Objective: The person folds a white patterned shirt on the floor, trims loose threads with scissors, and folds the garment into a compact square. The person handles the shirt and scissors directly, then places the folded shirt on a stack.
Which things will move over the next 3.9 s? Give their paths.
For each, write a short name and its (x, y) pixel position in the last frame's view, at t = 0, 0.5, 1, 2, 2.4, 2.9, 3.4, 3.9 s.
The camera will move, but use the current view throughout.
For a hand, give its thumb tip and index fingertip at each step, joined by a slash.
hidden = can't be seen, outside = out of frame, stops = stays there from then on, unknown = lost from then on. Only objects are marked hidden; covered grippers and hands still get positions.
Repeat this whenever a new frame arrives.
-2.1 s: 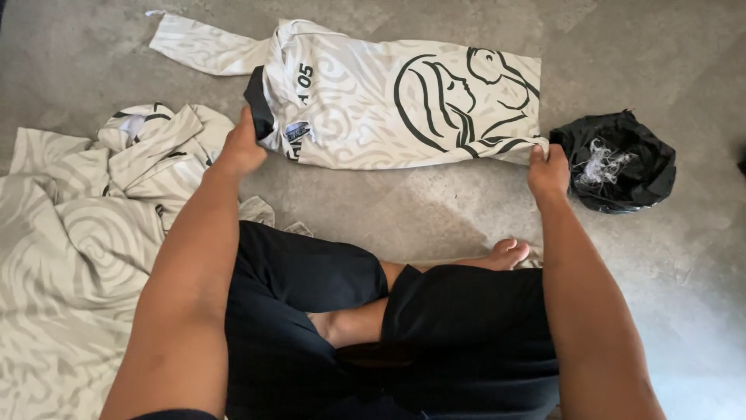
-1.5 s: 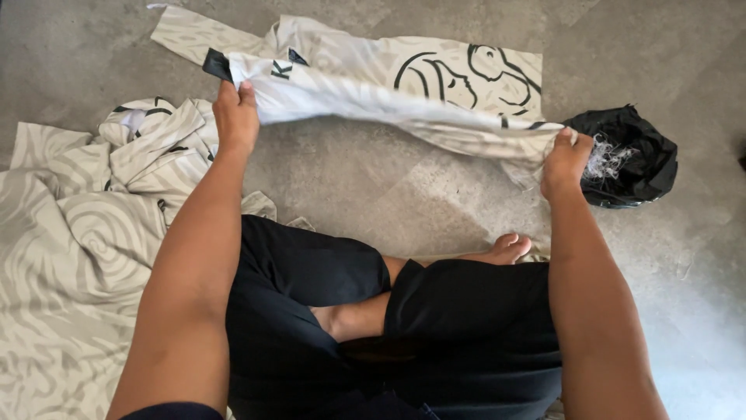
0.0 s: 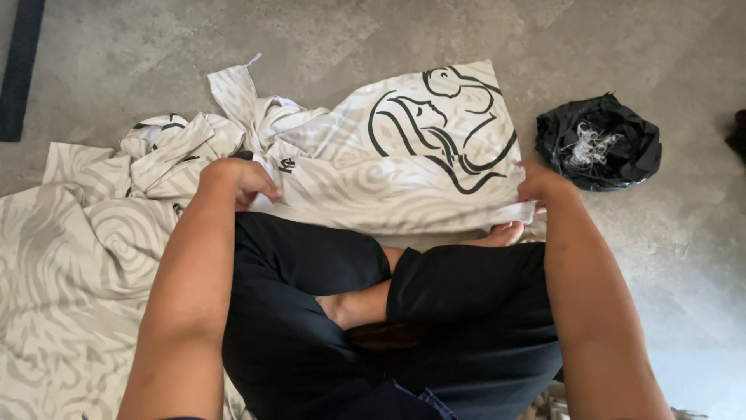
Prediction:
white patterned shirt with black collar: (379, 157) (377, 153) (383, 124) (379, 126) (385, 132) (376, 120) (380, 127) (382, 127)
left hand: (280, 202)/(273, 199) (296, 131)/(288, 102) (282, 43)/(271, 11) (276, 155)/(267, 158) (297, 183)/(274, 139) (274, 147)/(264, 152) (292, 208)/(281, 180) (285, 165)/(278, 165)
right hand: (520, 199)/(516, 167) (448, 172)/(456, 135) (446, 185)/(456, 122) (454, 183)/(459, 165) (459, 222)/(457, 201) (471, 168)/(473, 161) (473, 203)/(478, 179) (479, 185)/(487, 177)

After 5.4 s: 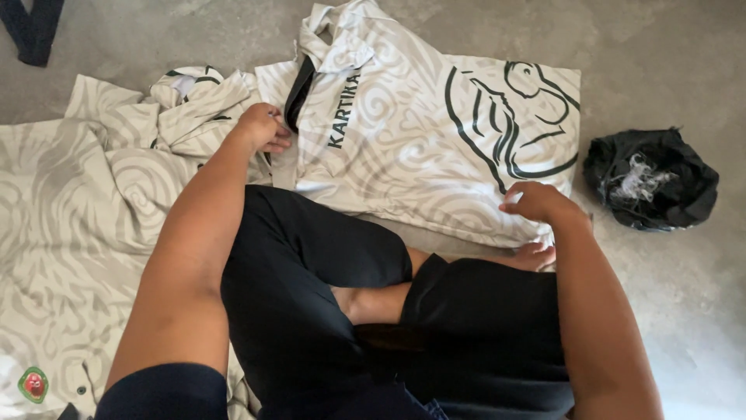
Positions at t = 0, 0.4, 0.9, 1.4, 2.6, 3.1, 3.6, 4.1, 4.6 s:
white patterned shirt with black collar: (425, 140) (420, 132) (420, 133) (415, 128) (418, 123) (414, 131) (424, 139) (423, 130) (428, 127)
left hand: (281, 116)/(279, 114) (281, 93)/(268, 76) (286, 96)/(279, 101) (298, 121)/(291, 112) (297, 114)/(289, 106) (280, 94)/(258, 73) (297, 124)/(288, 129) (331, 158)/(321, 149) (340, 172)/(345, 163)
right hand: (502, 207)/(506, 199) (497, 213)/(504, 204) (487, 211)/(494, 205) (368, 99)/(365, 69) (339, 101)/(337, 71) (480, 246)/(477, 212) (514, 248)/(515, 223) (510, 240)/(507, 226) (538, 209)/(542, 204)

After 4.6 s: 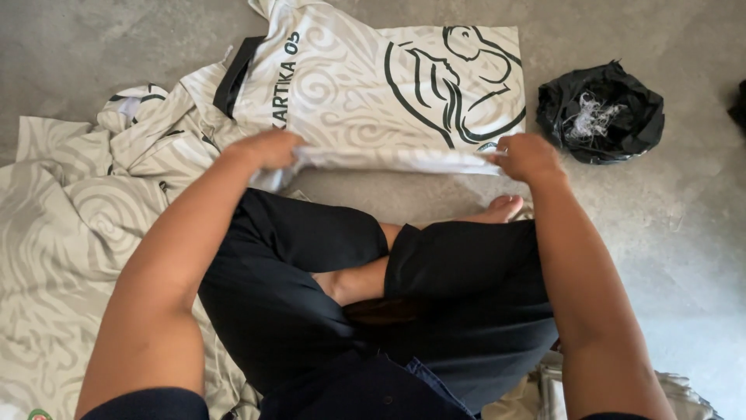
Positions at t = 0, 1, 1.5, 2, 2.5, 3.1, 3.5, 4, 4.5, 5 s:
left hand: (296, 159)/(301, 150) (285, 165)/(279, 145) (286, 167)/(272, 148) (266, 127)/(243, 97) (250, 134)/(214, 93) (241, 128)/(215, 114) (218, 77)/(220, 53) (256, 120)/(249, 116) (251, 140)/(244, 134) (239, 121)/(236, 124)
right hand: (493, 159)/(497, 154) (513, 147)/(518, 139) (513, 161)/(514, 152) (514, 151)/(520, 140) (507, 149)/(504, 147) (507, 151)/(506, 146) (503, 150)/(500, 151) (509, 150)/(509, 149) (517, 159)/(532, 157) (523, 155)/(537, 153)

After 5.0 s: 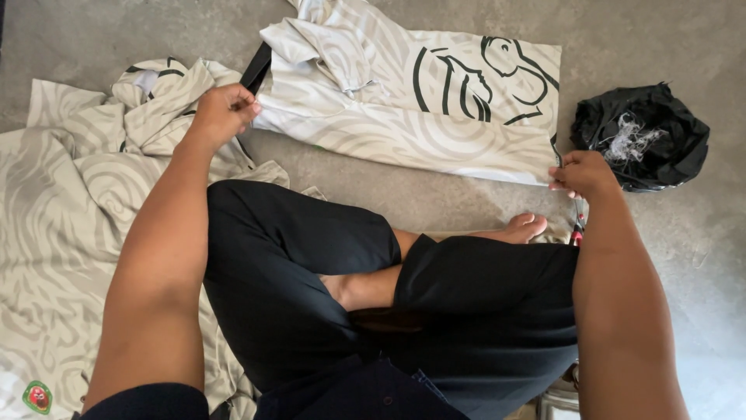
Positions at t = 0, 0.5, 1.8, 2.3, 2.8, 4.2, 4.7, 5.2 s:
left hand: (259, 107)/(256, 110) (263, 134)/(255, 127) (296, 103)/(281, 92) (292, 80)/(276, 58) (257, 132)/(253, 122) (260, 124)/(249, 120) (278, 133)/(276, 137) (338, 139)/(328, 136)
right hand: (551, 172)/(567, 173) (549, 185)/(561, 189) (541, 161)/(549, 159) (542, 154)/(553, 155) (544, 180)/(549, 181) (562, 180)/(577, 187) (529, 181)/(530, 187) (476, 153)/(482, 141)

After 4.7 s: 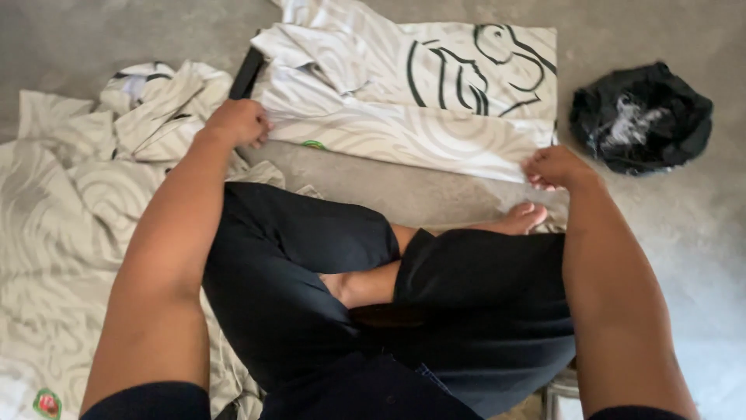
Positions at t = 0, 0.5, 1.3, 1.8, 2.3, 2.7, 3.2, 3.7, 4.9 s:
left hand: (269, 132)/(268, 136) (330, 135)/(320, 133) (332, 139)/(334, 123) (336, 139)/(332, 126) (302, 115)/(298, 81) (290, 128)/(288, 126) (274, 125)/(266, 118) (256, 128)/(264, 126) (289, 132)/(272, 135)
right hand: (526, 167)/(527, 174) (471, 142)/(476, 130) (379, 67)/(371, 58) (538, 128)/(543, 128) (535, 147)/(549, 137) (545, 142)/(555, 137) (543, 147)/(550, 150) (538, 143)/(544, 149) (546, 145)/(562, 139)

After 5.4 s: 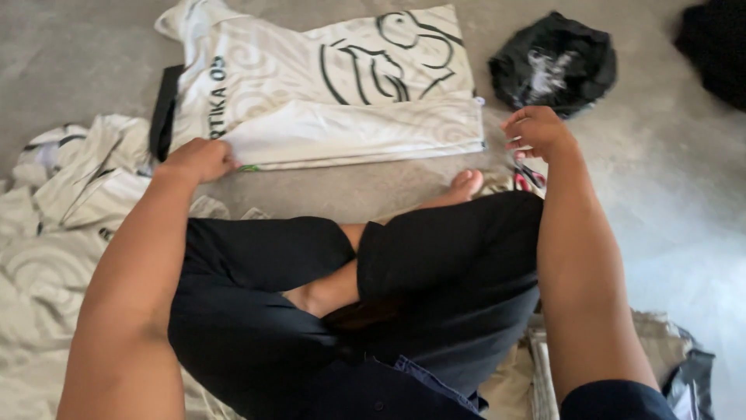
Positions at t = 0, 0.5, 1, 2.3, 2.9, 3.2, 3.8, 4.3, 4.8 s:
white patterned shirt with black collar: (321, 96) (326, 95) (355, 91) (361, 86) (355, 84) (356, 83) (364, 85) stops
scissors with red and black handles: (523, 170) (518, 156) (524, 158) (504, 136) (505, 127) (505, 126) (527, 126) (534, 138) (533, 138)
small white thread scrap: (479, 102) (479, 102) (480, 98) (466, 94) (461, 94) (461, 93) (472, 90) (545, 63) hidden
left hand: (238, 164)/(227, 166) (293, 164)/(289, 156) (484, 108)/(482, 99) (477, 95)/(478, 94) (473, 95)/(473, 95) (474, 94)/(472, 95) (484, 89)/(485, 90) (561, 57)/(557, 64) (537, 74)/(514, 78)
right hand: (509, 135)/(506, 128) (519, 166)/(532, 158) (528, 175)/(536, 165) (512, 153)/(523, 141) (516, 144)/(522, 134) (516, 142)/(522, 132) (537, 144)/(548, 132) (538, 160)/(552, 149) (536, 159)/(549, 150)

